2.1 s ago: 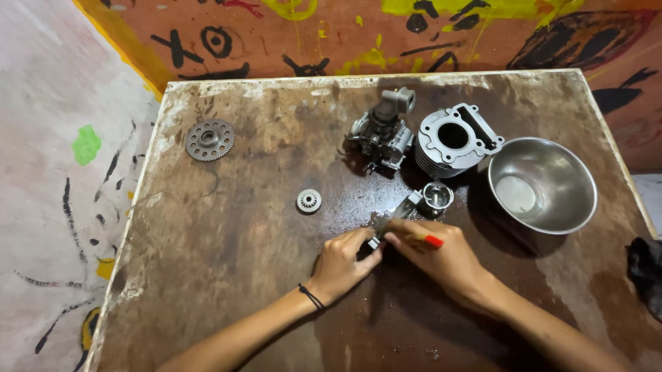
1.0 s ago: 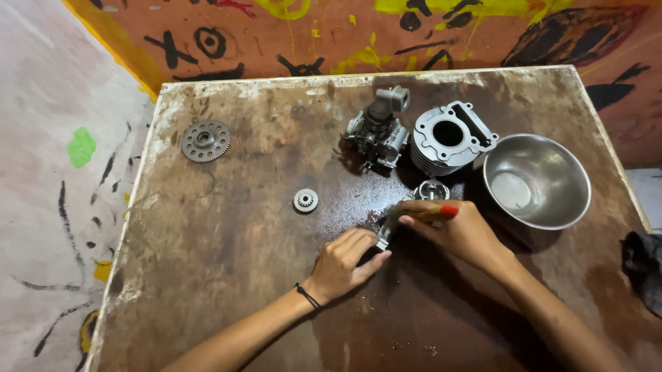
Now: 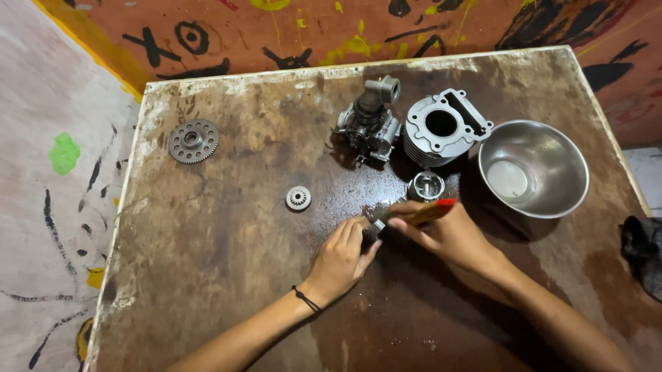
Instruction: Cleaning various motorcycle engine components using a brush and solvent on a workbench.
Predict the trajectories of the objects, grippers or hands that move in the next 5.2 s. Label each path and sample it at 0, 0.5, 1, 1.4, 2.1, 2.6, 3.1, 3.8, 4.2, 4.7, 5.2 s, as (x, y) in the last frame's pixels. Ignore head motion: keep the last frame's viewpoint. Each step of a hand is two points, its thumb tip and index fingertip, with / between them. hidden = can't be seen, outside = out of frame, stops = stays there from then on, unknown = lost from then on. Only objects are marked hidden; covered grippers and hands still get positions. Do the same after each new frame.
yellow paintbrush with red tip: (416, 215) (410, 209) (417, 208) (412, 216) (412, 218) (416, 216) (425, 200) (428, 203) (427, 198) (425, 202) (438, 197)
right hand: (393, 225)/(390, 212) (394, 217)/(393, 203) (396, 217)/(395, 204) (398, 217)/(393, 198) (392, 221)/(388, 204) (392, 223)/(388, 207) (407, 205)/(396, 206) (401, 216)/(395, 209) (406, 208)/(395, 206) (408, 206)/(397, 208) (415, 204)/(405, 200)

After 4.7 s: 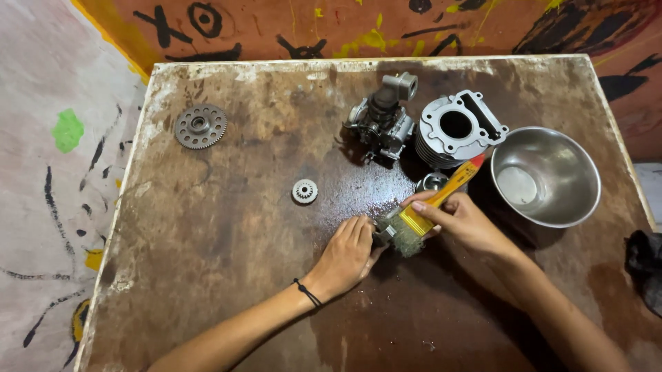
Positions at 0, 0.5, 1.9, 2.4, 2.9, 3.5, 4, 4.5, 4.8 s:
yellow paintbrush with red tip: (435, 203) (450, 199) (459, 203) (457, 208) (455, 214) (465, 216) (449, 202) (436, 204) (423, 217)
right hand: (418, 205)/(406, 207) (426, 204)/(415, 200) (425, 218)/(420, 205) (422, 222)/(418, 208) (423, 228)/(417, 212) (425, 230)/(419, 217) (422, 211)/(418, 201) (412, 204)/(411, 185) (405, 218)/(403, 201)

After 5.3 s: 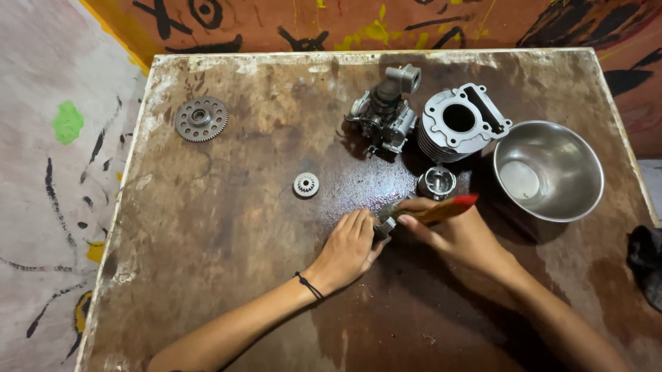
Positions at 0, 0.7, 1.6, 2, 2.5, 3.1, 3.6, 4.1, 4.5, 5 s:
yellow paintbrush with red tip: (431, 213) (426, 207) (426, 210) (424, 214) (434, 199) (449, 204) (425, 220) (427, 219) (430, 210) (421, 250)
curved metal brake shoe: (389, 221) (389, 220) (390, 223) (391, 224) (394, 216) (370, 209) (367, 212) (382, 220) (389, 227) (386, 235)
left hand: (383, 242)/(372, 220) (386, 241)/(373, 222) (391, 245)/(376, 225) (390, 247)/(377, 224) (391, 245)/(376, 225) (384, 230)/(373, 207) (377, 232)/(355, 179) (385, 237)/(362, 180) (385, 243)/(372, 214) (386, 252)/(379, 227)
right hand: (405, 219)/(403, 204) (408, 209)/(406, 194) (406, 211)/(404, 196) (405, 219)/(404, 203) (411, 208)/(407, 196) (416, 212)/(408, 196) (397, 228)/(391, 209) (418, 229)/(408, 211) (419, 221)/(413, 204) (398, 251)/(396, 235)

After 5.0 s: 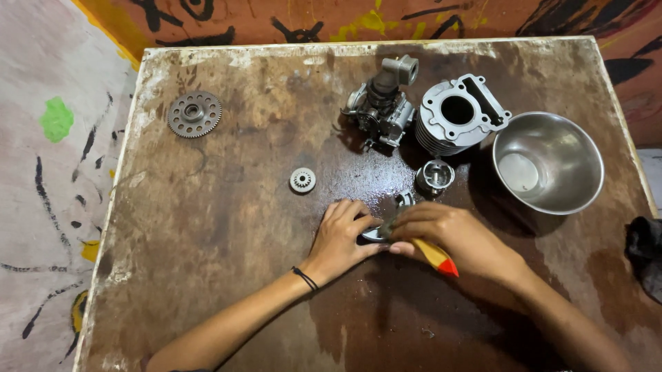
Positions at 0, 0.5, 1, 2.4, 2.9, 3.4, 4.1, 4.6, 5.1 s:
yellow paintbrush with red tip: (420, 247) (436, 221) (433, 226) (426, 232) (419, 246) (420, 237) (417, 256) (425, 239) (441, 232)
curved metal brake shoe: (385, 231) (397, 221) (403, 233) (400, 239) (407, 225) (402, 230) (408, 218) (402, 225) (404, 230)
left hand: (384, 248)/(377, 223) (382, 243)/(385, 219) (386, 251)/(389, 229) (388, 257)/(387, 235) (386, 254)/(372, 236) stops
right hand: (397, 248)/(395, 231) (415, 217)/(416, 211) (407, 223)/(411, 222) (405, 228)/(411, 229) (398, 234)/(409, 237) (399, 234)/(409, 234) (392, 253)/(395, 245) (402, 241)/(405, 234) (419, 234)/(413, 214)

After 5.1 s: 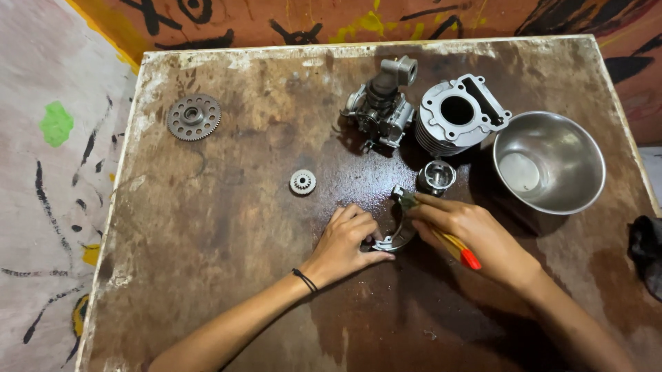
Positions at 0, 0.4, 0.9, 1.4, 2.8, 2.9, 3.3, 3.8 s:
yellow paintbrush with red tip: (442, 234) (446, 225) (446, 231) (446, 225) (446, 221) (447, 230) (446, 224) (443, 231)
right hand: (420, 235)/(413, 216) (418, 232)/(396, 202) (418, 229)/(402, 208) (416, 229)/(403, 208) (419, 219)/(409, 206) (418, 222)/(408, 209) (418, 224)/(408, 210) (409, 229)/(398, 216)

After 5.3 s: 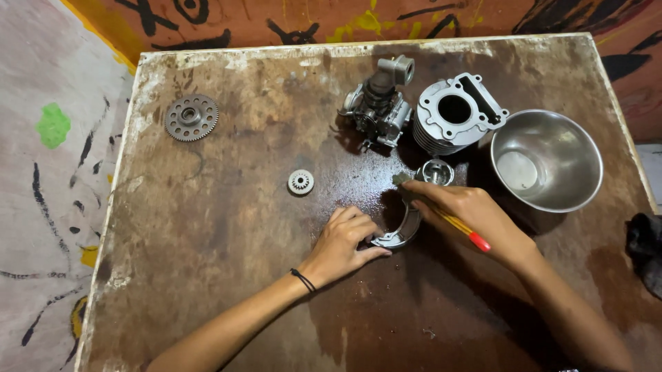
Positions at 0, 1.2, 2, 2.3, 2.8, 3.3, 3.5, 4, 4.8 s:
yellow paintbrush with red tip: (443, 214) (444, 235) (446, 232) (446, 232) (451, 221) (445, 224) (449, 217) (444, 232) (434, 241)
right hand: (417, 208)/(407, 185) (416, 232)/(399, 215) (415, 227)/(403, 212) (414, 226)/(402, 210) (415, 221)/(403, 207) (419, 222)/(406, 206) (417, 219)/(405, 206) (411, 223)/(400, 208) (400, 240)/(391, 228)

